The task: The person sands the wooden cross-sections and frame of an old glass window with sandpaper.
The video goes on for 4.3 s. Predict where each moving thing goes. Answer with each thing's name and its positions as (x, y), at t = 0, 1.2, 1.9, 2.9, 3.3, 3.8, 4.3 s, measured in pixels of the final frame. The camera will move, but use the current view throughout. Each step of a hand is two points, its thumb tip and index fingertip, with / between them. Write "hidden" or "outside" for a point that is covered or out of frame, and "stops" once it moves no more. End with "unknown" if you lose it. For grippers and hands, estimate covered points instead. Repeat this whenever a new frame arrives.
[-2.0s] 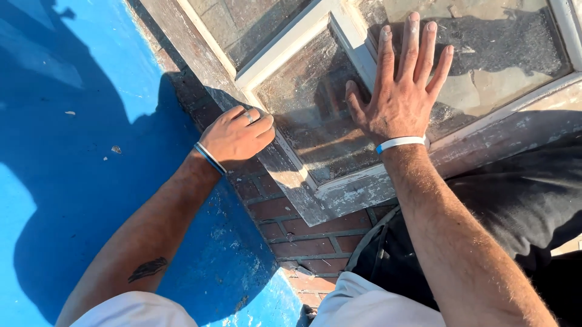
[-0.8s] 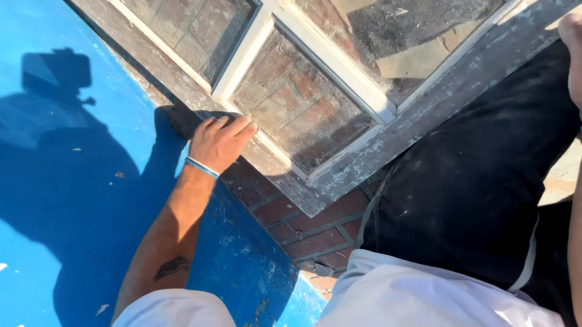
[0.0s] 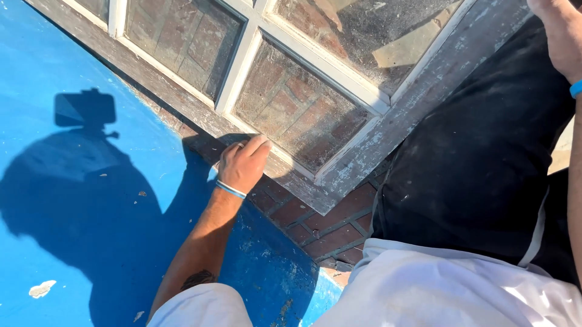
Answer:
small folded piece of sandpaper: hidden (276, 148) (272, 135) hidden hidden hidden hidden
left hand: (264, 153)/(268, 147) (275, 146)/(279, 142) (269, 144)/(270, 132) (267, 141)/(272, 132) (263, 133)/(267, 126) (276, 144)/(280, 136) (306, 166)/(308, 162)
right hand: (539, 11)/(528, 18) (541, 11)/outside outside outside outside outside (554, 2)/outside

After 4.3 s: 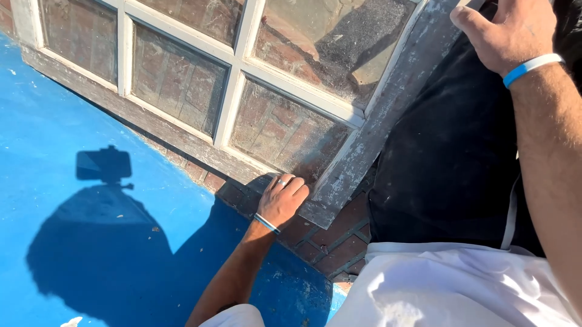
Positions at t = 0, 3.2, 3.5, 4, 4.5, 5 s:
small folded piece of sandpaper: hidden hidden (276, 160) (285, 163) (296, 166) (322, 174)
left hand: (299, 195)/(301, 190) (283, 179)/(282, 173) (274, 158)/(275, 152) (283, 163)/(284, 153) (296, 168)/(297, 165) (323, 181)/(315, 174)
right hand: (469, 23)/(485, 7) (456, 3)/(463, 19) (449, 9)/(462, 15) (453, 6)/(465, 6) unknown

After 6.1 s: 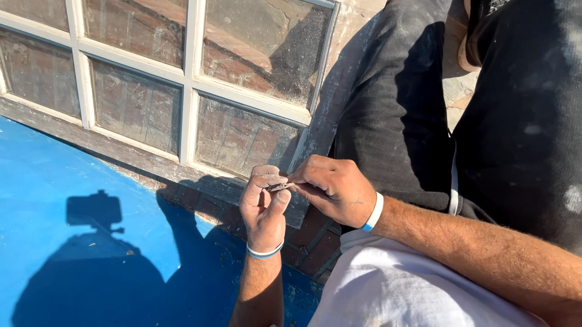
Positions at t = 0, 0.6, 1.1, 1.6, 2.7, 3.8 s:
small folded piece of sandpaper: (281, 186) hidden hidden hidden hidden (270, 219)
left hand: (288, 191)/(282, 184) (255, 177)/(256, 173) (264, 194)/(268, 187) (263, 192)/(271, 184) (263, 187)/(267, 178) (267, 222)/(264, 211)
right hand: (296, 194)/(293, 183) (437, 137)/(433, 106) (498, 110)/(503, 89) (509, 107)/(512, 86) (503, 101)/(505, 80) (282, 231)/(273, 206)

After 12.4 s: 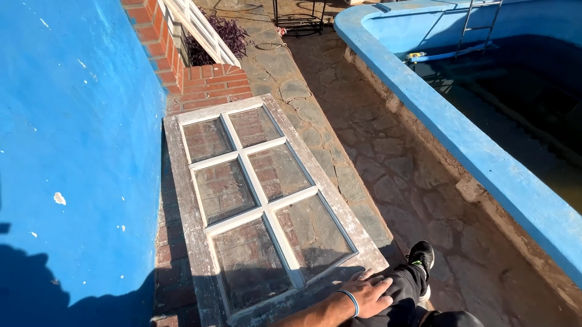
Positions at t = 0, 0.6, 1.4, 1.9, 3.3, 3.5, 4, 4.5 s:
small folded piece of sandpaper: hidden (345, 315) (325, 310) (323, 307) (349, 313) stops
left hand: (389, 300)/(388, 279) (333, 309)/(336, 301) (318, 310)/(322, 308) (320, 312)/(316, 303) (339, 308)/(333, 299) (341, 307)/(339, 296) (334, 303)/(341, 301) (339, 311)/(346, 303)

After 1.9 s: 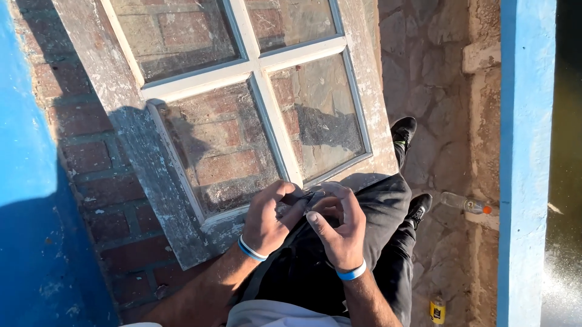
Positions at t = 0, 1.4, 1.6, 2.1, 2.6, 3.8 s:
small folded piece of sandpaper: (308, 199) (355, 224) (352, 217) (346, 215) (342, 213) (335, 217)
left hand: (303, 202)/(298, 193) (339, 216)/(339, 217) (342, 213)/(342, 204) (326, 199)/(336, 196) (335, 212)/(343, 200) (335, 217)/(338, 210)
right hand: (319, 206)/(323, 186) (350, 232)/(367, 222) (354, 232)/(360, 226) (363, 231)/(354, 216) (356, 220)/(364, 200) (341, 226)/(342, 222)

